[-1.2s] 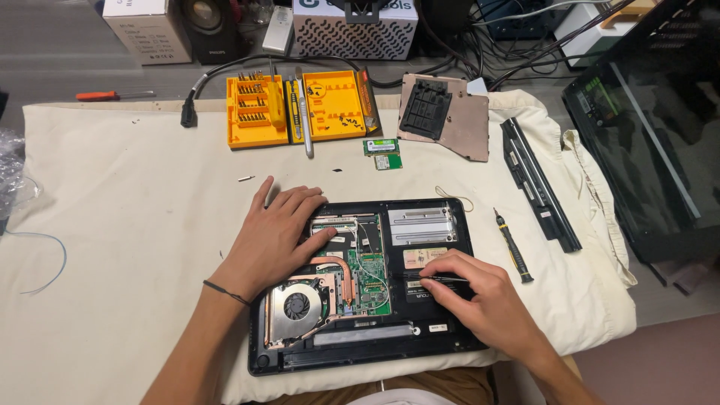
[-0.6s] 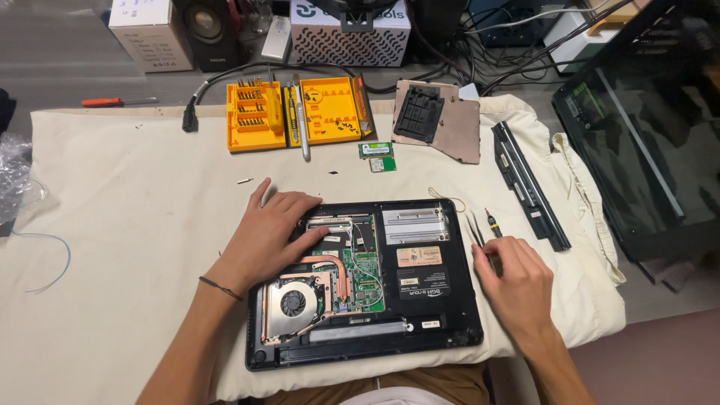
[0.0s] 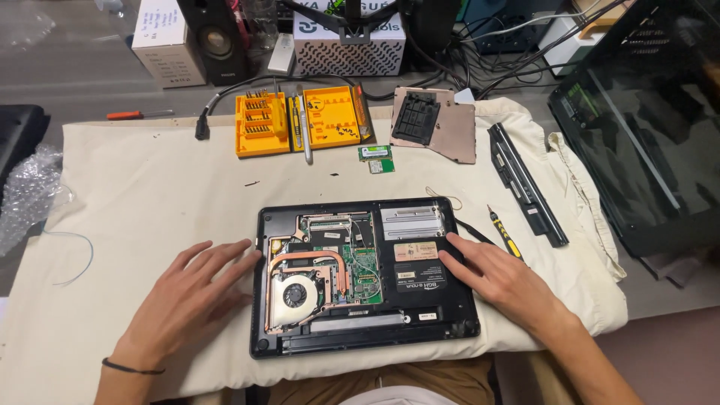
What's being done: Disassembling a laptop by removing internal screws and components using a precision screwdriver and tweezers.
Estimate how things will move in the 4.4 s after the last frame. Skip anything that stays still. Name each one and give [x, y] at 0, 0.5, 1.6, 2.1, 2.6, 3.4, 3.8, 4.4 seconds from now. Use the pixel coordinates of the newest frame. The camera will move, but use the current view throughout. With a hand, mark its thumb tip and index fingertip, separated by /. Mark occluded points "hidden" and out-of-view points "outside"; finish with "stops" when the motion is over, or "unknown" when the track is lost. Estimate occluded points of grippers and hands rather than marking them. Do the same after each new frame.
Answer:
black laptop with exposed internals: [363, 277] [366, 274] [363, 269] [355, 259] [346, 263] [352, 263] stops
left hand: [248, 294]/[257, 256] [254, 327]/[266, 290] [236, 349]/[274, 341] [243, 319]/[284, 319] [292, 329]/[314, 311] [297, 328]/[315, 314] [258, 322]/[264, 295] [255, 317]/[261, 293]
right hand: [483, 260]/[443, 254] [482, 250]/[454, 224] [463, 236]/[442, 211] [452, 239]/[437, 206] [408, 345]/[410, 315] [428, 333]/[443, 320] [429, 330]/[444, 314] [453, 319]/[456, 285]

